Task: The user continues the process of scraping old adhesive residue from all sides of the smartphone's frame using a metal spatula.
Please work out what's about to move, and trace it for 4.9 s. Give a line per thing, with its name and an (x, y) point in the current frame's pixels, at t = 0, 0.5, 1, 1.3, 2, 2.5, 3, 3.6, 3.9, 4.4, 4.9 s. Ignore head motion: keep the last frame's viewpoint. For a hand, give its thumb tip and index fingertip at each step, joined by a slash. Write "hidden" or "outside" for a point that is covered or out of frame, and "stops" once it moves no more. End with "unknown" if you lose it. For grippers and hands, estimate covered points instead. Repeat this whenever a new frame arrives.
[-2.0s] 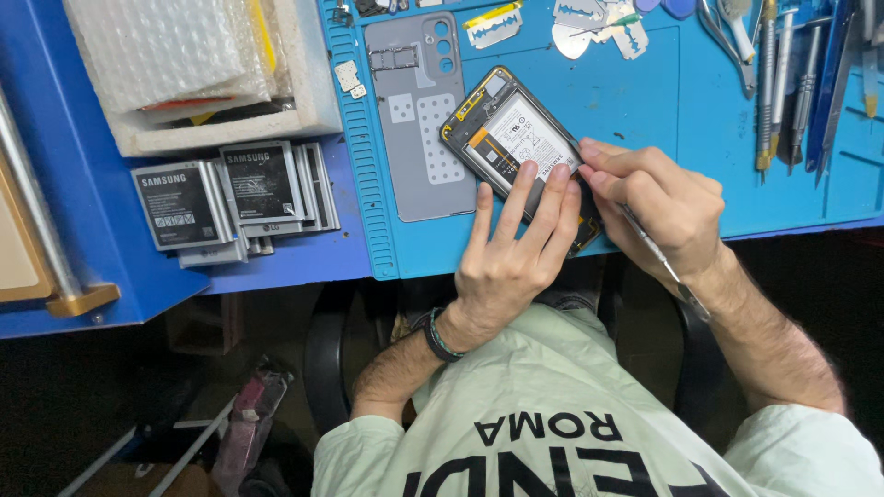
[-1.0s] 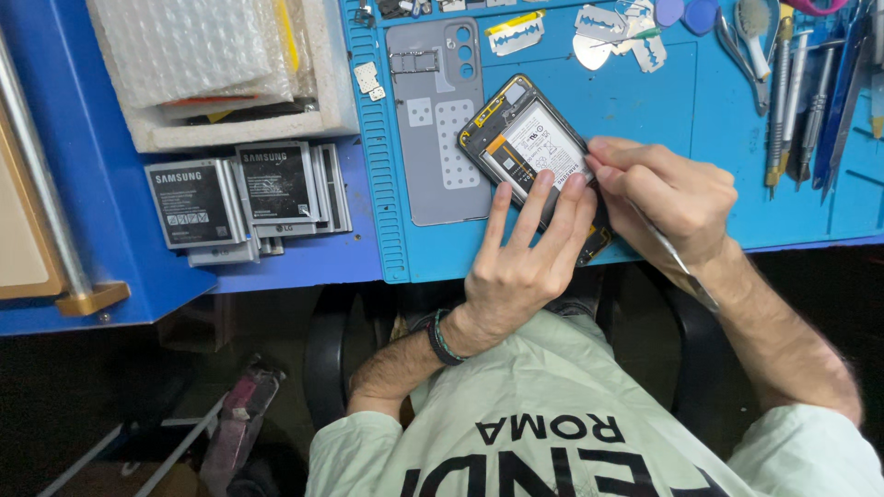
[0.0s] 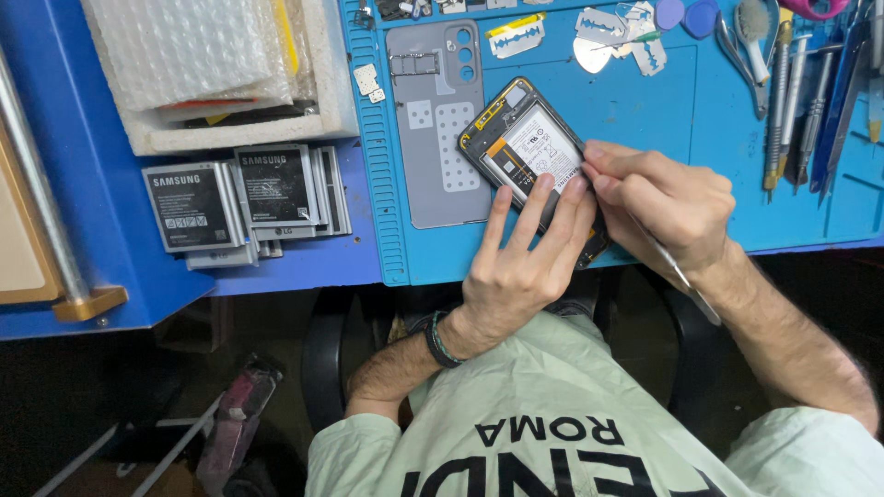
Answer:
metal spatula: (658, 247) (657, 236) (662, 231) (661, 229) (672, 236) (672, 231) (673, 232) (673, 238) (664, 219) (653, 223) (663, 223)
right hand: (595, 177)/(609, 196) (587, 168)/(602, 186) (590, 165)/(603, 186) (595, 162)/(608, 188) (599, 181)/(614, 195) (590, 173)/(610, 188) (596, 171)/(613, 190) (590, 168)/(611, 185) (586, 158)/(603, 169) (581, 159)/(600, 176) (591, 164)/(604, 178)

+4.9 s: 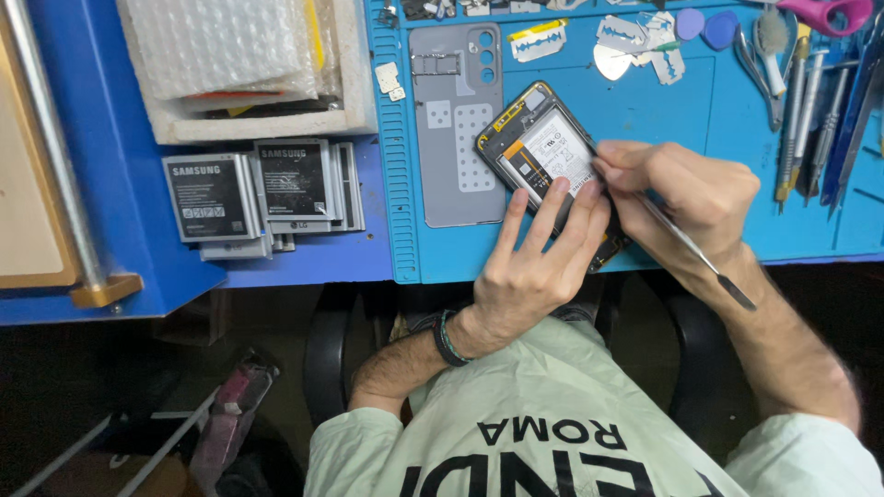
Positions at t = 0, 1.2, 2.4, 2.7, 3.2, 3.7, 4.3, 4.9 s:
metal spatula: (675, 231) (676, 233) (715, 145) (644, 125) (595, 176) (716, 132) (727, 228) (666, 233)
opened smartphone with exposed battery: (559, 175) (559, 175) (562, 174) (561, 177) (560, 178) (563, 177) (571, 178) (594, 192)
left hand: (590, 222)/(602, 200) (588, 223)/(603, 199) (594, 215)/(603, 200) (590, 217)/(601, 200) (586, 227)/(600, 200) (590, 217)/(604, 200) (565, 185)/(522, 90) (549, 146)/(553, 95)
right hand: (605, 170)/(617, 184) (604, 167)/(618, 187) (702, 111)/(655, 134) (582, 142)/(602, 141) (596, 124)/(608, 130) (643, 129)/(716, 100) (713, 234)/(706, 228) (654, 241)/(659, 250)

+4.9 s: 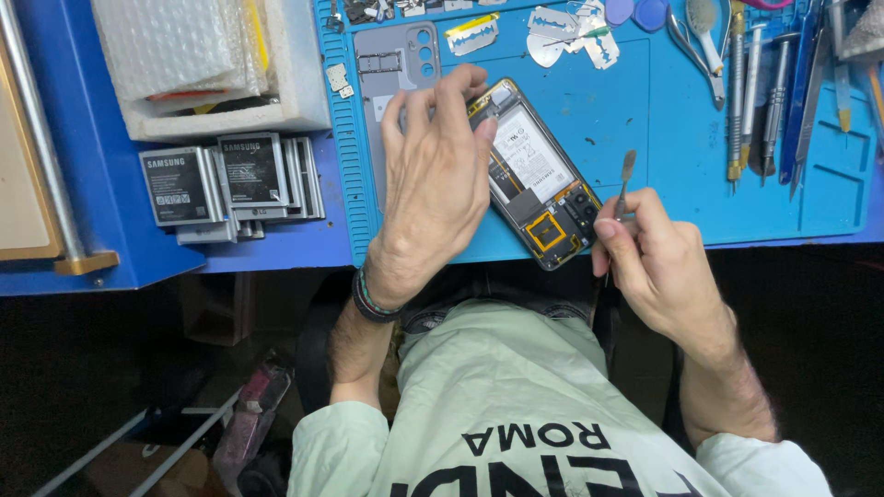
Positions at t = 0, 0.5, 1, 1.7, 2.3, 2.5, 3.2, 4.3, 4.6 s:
metal spatula: (617, 215) (730, 221) (633, 252) (625, 251) (627, 244) (632, 246) (630, 249) (639, 245) (636, 264)
left hand: (486, 130)/(482, 80) (569, 216)/(539, 177) (585, 261)/(556, 176) (533, 204)/(552, 177) (534, 201)/(552, 178) (533, 208)/(553, 177) stops
right hand: (605, 224)/(613, 233) (664, 190)/(687, 187) (568, 180)/(583, 195) (571, 174)/(581, 198) (579, 170)/(584, 196) (581, 179)/(587, 204) (584, 178)/(589, 206) (576, 170)/(589, 197) (579, 187)/(589, 215)

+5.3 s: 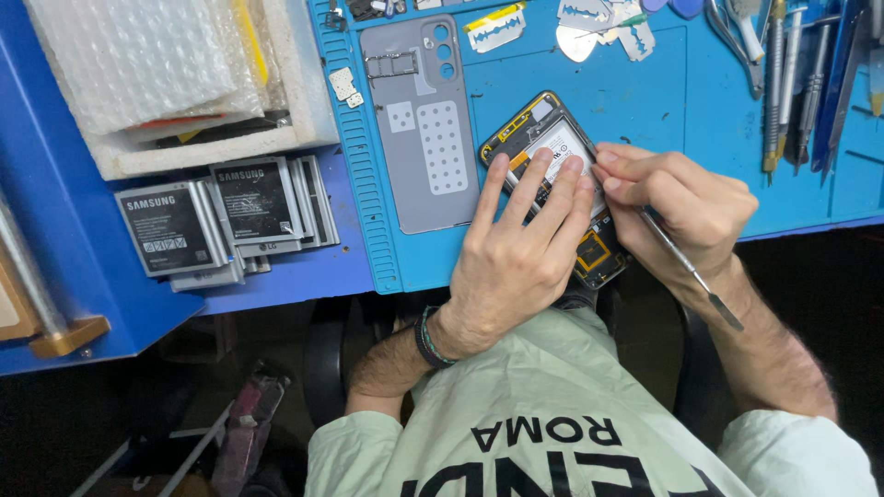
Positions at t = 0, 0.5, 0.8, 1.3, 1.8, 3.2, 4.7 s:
metal spatula: (671, 247) (669, 236) (663, 234) stops
right hand: (601, 167)/(616, 199) (599, 162)/(614, 186) (594, 161)/(611, 182) (591, 159)/(608, 183) (592, 158)/(608, 180) (587, 172)/(605, 192) (594, 162)/(606, 184)

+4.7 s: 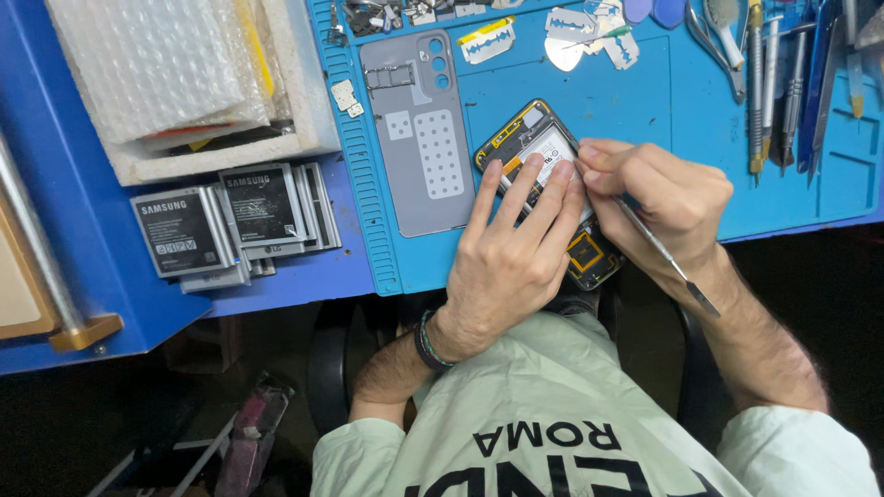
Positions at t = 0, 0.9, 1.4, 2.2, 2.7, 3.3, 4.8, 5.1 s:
metal spatula: (649, 236) (666, 248) (676, 212) (743, 226) (673, 257) (657, 258) (655, 252) (659, 249)
right hand: (585, 165)/(598, 186) (605, 179)/(609, 198) (585, 153)/(600, 162) (654, 181)/(669, 186) (612, 186)/(609, 197) (603, 183)/(609, 202) (595, 191)/(604, 198) (601, 185)/(609, 200)

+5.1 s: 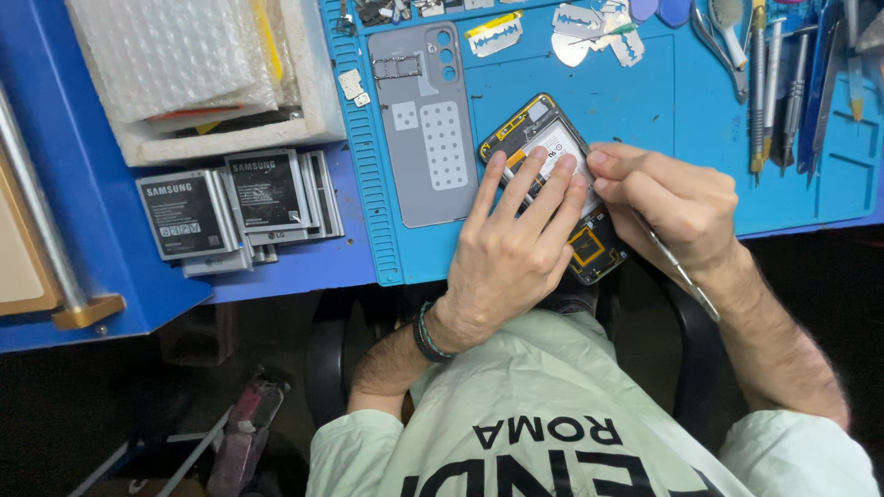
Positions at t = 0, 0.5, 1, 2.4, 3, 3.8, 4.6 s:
metal spatula: (659, 244) (650, 230) (654, 234) (654, 218) (707, 133) (574, 157) (759, 199)
right hand: (604, 180)/(610, 195) (593, 160)/(601, 178) (599, 165)/(605, 184) (596, 157)/(605, 173) (661, 92)/(636, 117) (617, 128)/(609, 141) (710, 197)/(716, 187)

